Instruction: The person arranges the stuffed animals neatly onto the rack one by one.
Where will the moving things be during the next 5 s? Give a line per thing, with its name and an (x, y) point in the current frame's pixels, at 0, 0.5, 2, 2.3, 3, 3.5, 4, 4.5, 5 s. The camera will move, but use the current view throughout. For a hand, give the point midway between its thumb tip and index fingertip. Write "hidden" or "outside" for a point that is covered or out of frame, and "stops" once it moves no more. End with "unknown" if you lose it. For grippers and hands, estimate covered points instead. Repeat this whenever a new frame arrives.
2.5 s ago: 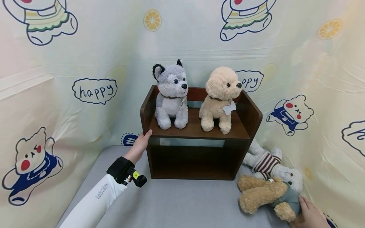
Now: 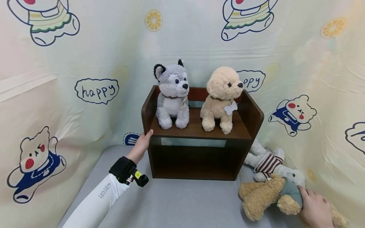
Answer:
brown teddy bear in green shirt: (286, 194) (291, 196) (292, 192) (287, 190) (282, 193) (277, 194) (271, 192) stops
right hand: (296, 198) (296, 196) (290, 183) (287, 181) (278, 182) (273, 183) (266, 182) stops

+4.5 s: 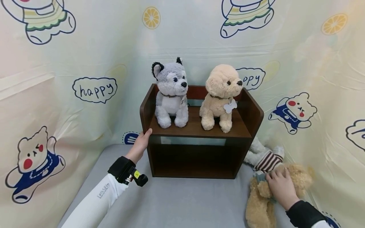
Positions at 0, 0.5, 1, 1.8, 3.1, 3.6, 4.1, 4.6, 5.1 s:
brown teddy bear in green shirt: (270, 191) (271, 189) (268, 185) (264, 182) (264, 181) (265, 181) (266, 180) (265, 178) (261, 176)
right hand: (267, 182) (266, 182) (265, 182) (263, 179) (265, 179) (266, 178) (269, 177) (265, 170) (259, 167)

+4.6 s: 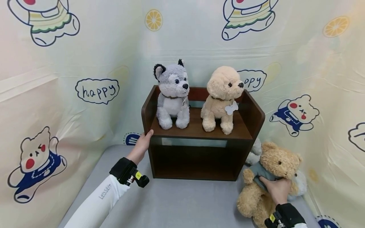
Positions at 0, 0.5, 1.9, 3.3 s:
brown teddy bear in green shirt: (267, 180) (263, 178) (228, 171) (207, 164)
right hand: (266, 172) (261, 169) (226, 165) (204, 160)

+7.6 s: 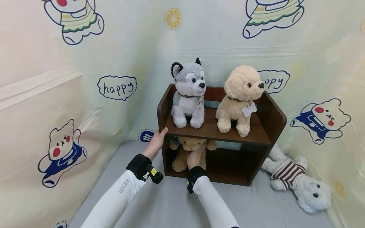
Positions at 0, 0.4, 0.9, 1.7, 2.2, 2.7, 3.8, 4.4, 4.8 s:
right hand: (192, 138) (189, 144) (188, 146) (190, 153) (192, 161) (197, 174) (222, 188) (237, 189) (246, 188)

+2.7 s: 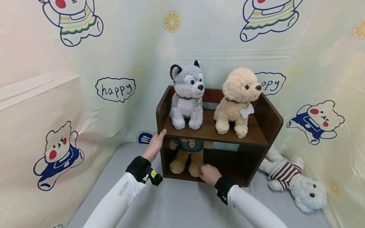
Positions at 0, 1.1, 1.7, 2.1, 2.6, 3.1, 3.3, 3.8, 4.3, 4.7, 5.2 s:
right hand: (196, 175) (220, 189) (235, 190) (245, 189) (253, 184) (262, 178) (267, 175) (277, 171) (281, 170) (286, 171) (287, 175)

